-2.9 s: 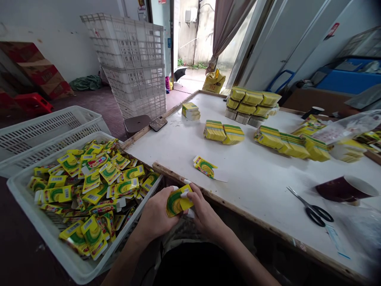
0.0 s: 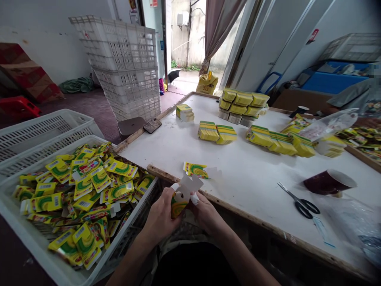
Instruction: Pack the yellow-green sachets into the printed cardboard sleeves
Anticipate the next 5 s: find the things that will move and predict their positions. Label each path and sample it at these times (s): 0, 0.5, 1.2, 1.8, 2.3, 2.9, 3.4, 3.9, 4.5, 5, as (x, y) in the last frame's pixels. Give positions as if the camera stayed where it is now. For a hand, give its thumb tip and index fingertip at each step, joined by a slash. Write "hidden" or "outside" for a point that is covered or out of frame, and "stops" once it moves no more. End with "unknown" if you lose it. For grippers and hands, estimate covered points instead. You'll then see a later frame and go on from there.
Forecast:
yellow-green printed cardboard sleeve: (180, 201) (177, 205) (176, 202) (177, 202) (132, 185) (135, 188) stops
yellow-green printed cardboard sleeve: (196, 170) (196, 170) (196, 170) (196, 170) (195, 169) (198, 168) (157, 197) (164, 195) (173, 205) (159, 194)
left hand: (180, 210)/(178, 189) (181, 212)/(177, 188) (176, 211)/(173, 188) (175, 210)/(174, 188) (149, 187)/(131, 175) (160, 193)/(152, 182) (143, 193)/(158, 183) unknown
right hand: (190, 191)/(180, 190) (181, 208)/(172, 191) (184, 211)/(175, 207) (179, 211)/(175, 196) (205, 174)/(202, 168) (202, 169)/(204, 168) (168, 211)/(170, 203) (167, 216)/(171, 200) (177, 208)/(173, 208) (211, 176)/(210, 184)

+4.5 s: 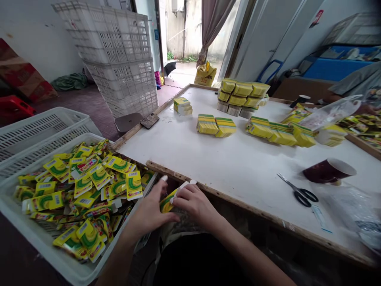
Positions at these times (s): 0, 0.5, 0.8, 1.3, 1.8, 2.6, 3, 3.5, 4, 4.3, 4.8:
yellow-green printed cardboard sleeve: (171, 200) (156, 190) (158, 192) (168, 193) (167, 193) (182, 204) (178, 193) (173, 198) (165, 199) (110, 191) (91, 213)
left hand: (174, 212)/(167, 181) (165, 191)/(156, 179) (168, 193)/(153, 175) (178, 199)/(163, 179) (178, 199)/(161, 178) (181, 213)/(181, 190) (177, 201)/(172, 184) (179, 205)/(173, 191) (161, 207)/(159, 190) (127, 196)/(111, 183) (132, 195)/(129, 187)
right hand: (177, 202)/(173, 202) (210, 170)/(209, 177) (206, 172)/(206, 179) (203, 177)/(201, 183) (193, 191)/(186, 179) (180, 196)/(175, 180) (185, 197)/(175, 182) (186, 199)/(176, 199) (172, 206)/(175, 181) (185, 194)/(183, 181) (195, 195)/(188, 186)

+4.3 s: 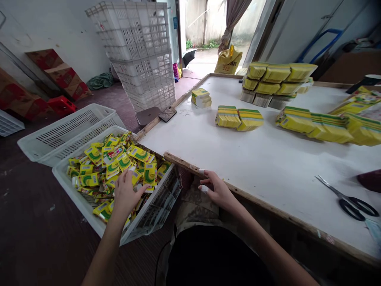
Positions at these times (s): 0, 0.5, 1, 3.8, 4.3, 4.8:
yellow-green printed cardboard sleeve: (133, 176) (119, 193) (121, 194) hidden hidden hidden
white plastic crate of yellow packs: (113, 183) (113, 183) (113, 183) (106, 198) (100, 208) (96, 210)
left hand: (147, 182)/(134, 169) (152, 182)/(149, 174) (132, 194)/(118, 186) (67, 285)/outside outside unknown
right hand: (201, 186)/(200, 173) (211, 188)/(204, 179) (216, 192)/(210, 185) (155, 184)/(153, 175) (148, 184)/(146, 177) (147, 183)/(144, 176)

